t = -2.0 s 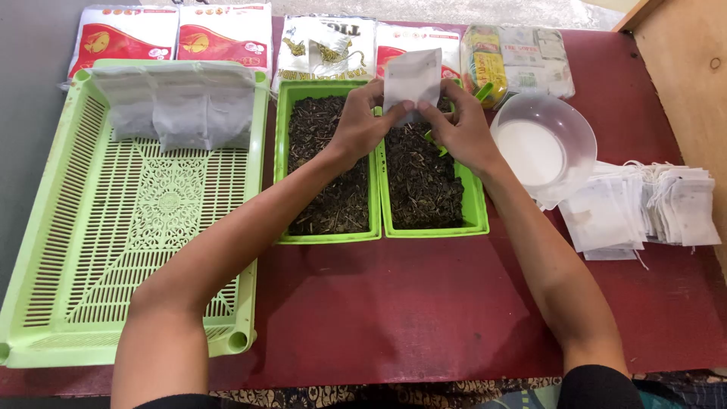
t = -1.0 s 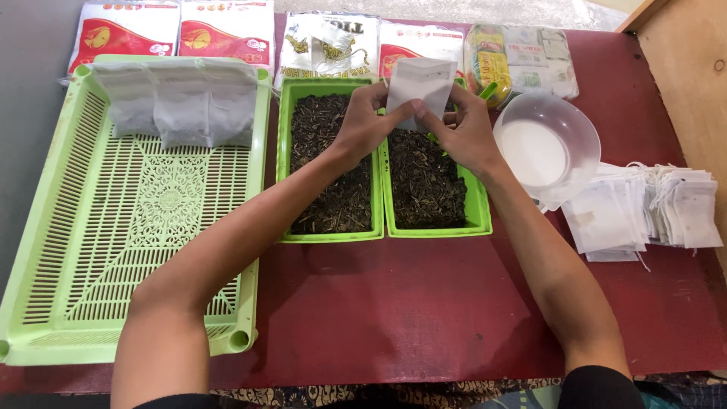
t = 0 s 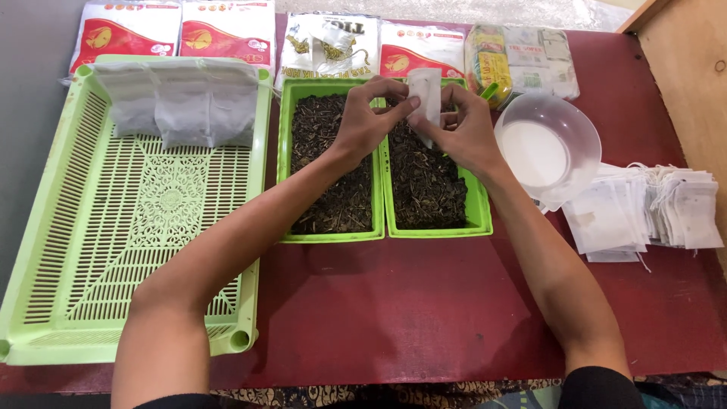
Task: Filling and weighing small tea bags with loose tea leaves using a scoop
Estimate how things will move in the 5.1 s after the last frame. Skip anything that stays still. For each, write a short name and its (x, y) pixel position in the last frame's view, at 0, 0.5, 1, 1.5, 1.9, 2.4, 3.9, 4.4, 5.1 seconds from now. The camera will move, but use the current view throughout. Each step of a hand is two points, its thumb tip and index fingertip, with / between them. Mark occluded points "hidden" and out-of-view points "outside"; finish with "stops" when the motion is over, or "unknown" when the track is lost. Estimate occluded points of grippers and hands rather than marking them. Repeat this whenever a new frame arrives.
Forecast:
small white tea bag: (425, 100) (422, 97) (417, 106) (417, 107) (421, 99) (418, 105) (405, 95) stops
left hand: (419, 103)/(414, 96) (417, 99)/(416, 92) (416, 92)/(416, 86) (409, 89)/(409, 85) (412, 89)/(413, 80) (414, 93)/(415, 88) (395, 77)/(396, 82) (396, 79)/(398, 83) (402, 82)/(404, 78)
right hand: (410, 116)/(429, 113) (417, 107)/(439, 93) (423, 96)/(431, 101) (426, 96)/(443, 99) (407, 119)/(414, 93) (414, 108)/(412, 98) (421, 139)/(425, 123) (453, 131)/(447, 116) (469, 113)/(487, 100)

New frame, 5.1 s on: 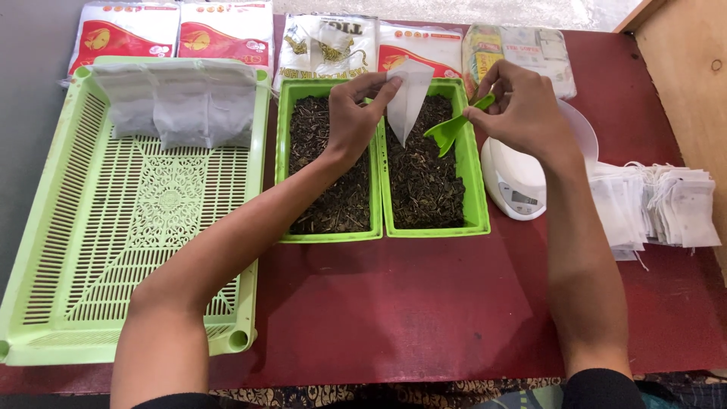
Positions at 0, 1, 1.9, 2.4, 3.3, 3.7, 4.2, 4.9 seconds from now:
small white tea bag: (408, 98) (414, 95) (430, 114) (416, 98) (415, 100) (415, 100) (426, 113) (416, 100)
green plastic scoop: (454, 127) (470, 112) (516, 55) (515, 75) (458, 122) (471, 113) (516, 62) (511, 59)
left hand: (400, 82)/(401, 79) (403, 89)/(403, 76) (421, 102)/(420, 93) (407, 89)/(403, 76) (408, 88)/(406, 73) (406, 88)/(405, 75) (417, 101)/(417, 91) (407, 90)/(405, 77)
right hand: (466, 113)/(484, 100) (472, 81)/(481, 102) (518, 51)/(514, 51) (529, 41)/(530, 60) (456, 97)/(463, 113) (473, 81)/(475, 96) (550, 27)/(540, 50) (524, 37)/(522, 53)

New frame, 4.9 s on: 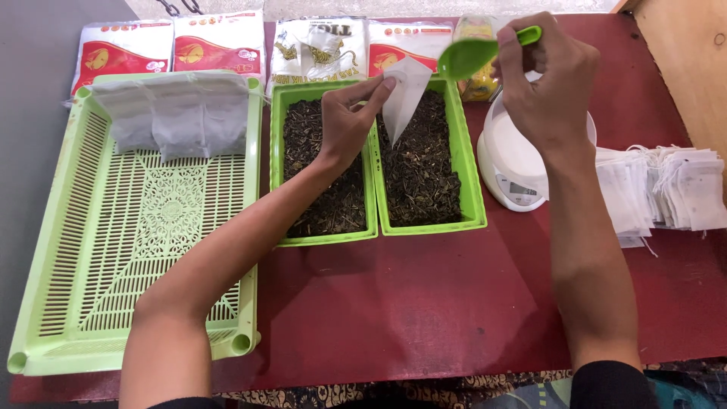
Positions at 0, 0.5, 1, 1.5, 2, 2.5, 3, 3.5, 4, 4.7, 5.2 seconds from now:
small white tea bag: (403, 98) (402, 96) (403, 98) (403, 100) (405, 100) (410, 107) (405, 100) (400, 95) (395, 107) (404, 65) (405, 65)
green plastic scoop: (480, 52) (445, 96) (441, 108) (444, 117) (458, 99) (471, 53) (469, 45) (441, 122) (433, 138) stops
left hand: (393, 88)/(391, 76) (392, 87)/(389, 73) (395, 86)/(392, 74) (394, 89)/(392, 76) (397, 91)/(394, 76) (401, 96)/(401, 87) (395, 91)/(391, 77) (385, 83)/(393, 73) (391, 89)/(404, 76) (403, 101)/(403, 92) (405, 103)/(405, 91)
right hand: (503, 27)/(503, 44) (449, 82)/(455, 84) (443, 89)/(451, 89) (446, 93)/(452, 104) (480, 61)/(478, 74) (507, 21)/(501, 40) (491, 32)/(488, 39) (448, 92)/(452, 78) (408, 120)/(396, 97) (404, 104)/(408, 89) (406, 104)/(405, 92)

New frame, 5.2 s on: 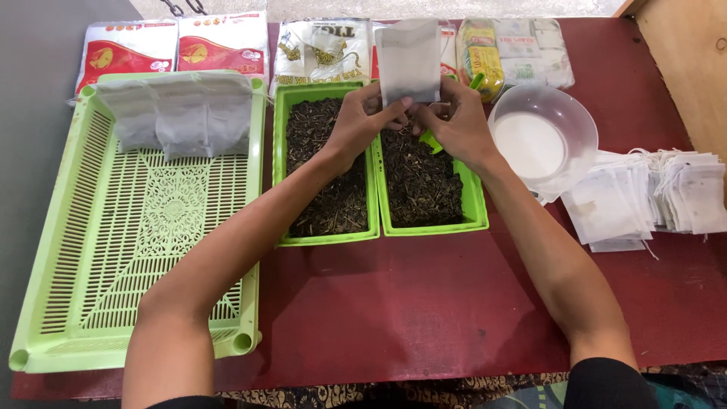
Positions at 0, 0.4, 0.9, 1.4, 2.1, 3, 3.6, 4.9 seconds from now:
small white tea bag: (410, 66) (410, 72) (420, 63) (416, 67) (425, 77) (413, 78) (414, 77) (414, 70)
right hand: (411, 105)/(410, 93) (413, 96)/(415, 98) (416, 98)/(420, 92) (418, 101)/(417, 83) (423, 94)/(420, 89) (419, 110)/(418, 93) (416, 95)/(413, 96) (416, 107)/(413, 88)

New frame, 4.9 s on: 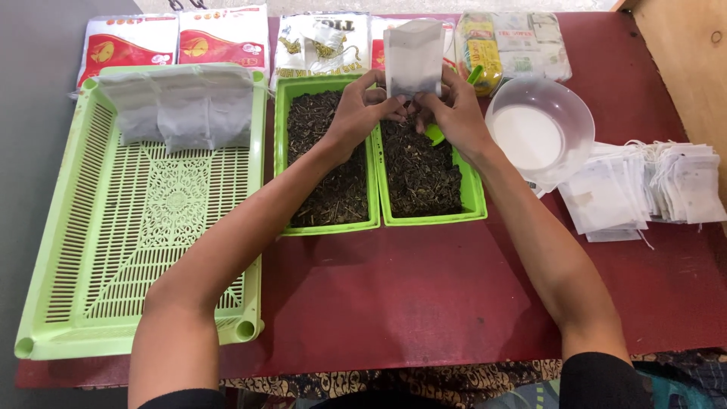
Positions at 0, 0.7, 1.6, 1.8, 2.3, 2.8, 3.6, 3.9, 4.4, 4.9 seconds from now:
small white tea bag: (413, 60) (412, 66) (413, 63) (419, 68) (416, 72) (413, 90) (409, 98) (402, 95) (398, 93) (395, 88)
green plastic scoop: (436, 132) (436, 132) (436, 132) (436, 132) (436, 132) (436, 132) (436, 132) (445, 118) (441, 120) (435, 115)
left hand: (408, 99)/(402, 85) (405, 93)/(408, 81) (402, 91)/(406, 85) (407, 95)/(403, 90) (409, 92)/(386, 84) (402, 88)/(400, 84) (394, 80)/(396, 70) (390, 78)/(391, 67) (387, 76)/(388, 66) (383, 73)/(386, 70)
right hand: (415, 97)/(412, 78) (414, 100)/(413, 86) (422, 84)/(415, 68) (417, 88)/(416, 77) (413, 92)/(415, 74) (439, 84)/(423, 69) (423, 92)/(437, 83) (456, 80)/(463, 66) (447, 95)/(469, 67) (437, 99)/(442, 101)

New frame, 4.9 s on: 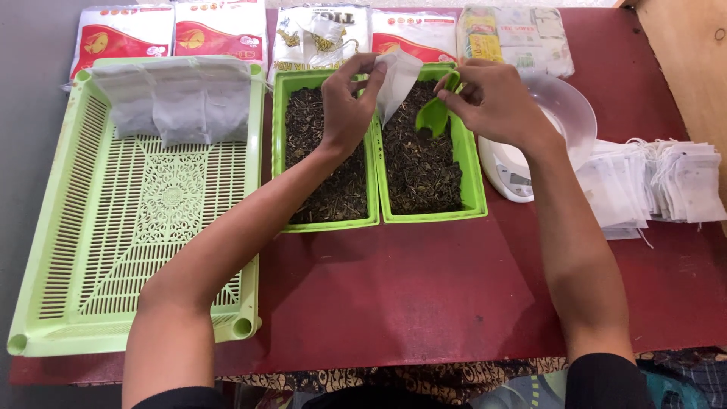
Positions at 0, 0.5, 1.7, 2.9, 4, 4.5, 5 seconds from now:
small white tea bag: (395, 83) (391, 78) (391, 80) (391, 82) (405, 95) (403, 94) (395, 87)
green plastic scoop: (436, 110) (430, 70) (436, 87) (422, 94) (462, 40) (451, 41) (439, 87)
left hand: (383, 67)/(386, 64) (375, 62)/(378, 60) (374, 63)/(378, 64) (378, 65)/(381, 64) (395, 77)/(398, 68) (393, 75)/(395, 68) (383, 69)/(387, 67)
right hand: (438, 94)/(443, 96) (439, 76)/(435, 65) (451, 71)/(454, 76) (433, 81)/(430, 80) (487, 26)/(483, 29) (474, 35)/(472, 30) (453, 72)/(451, 69)

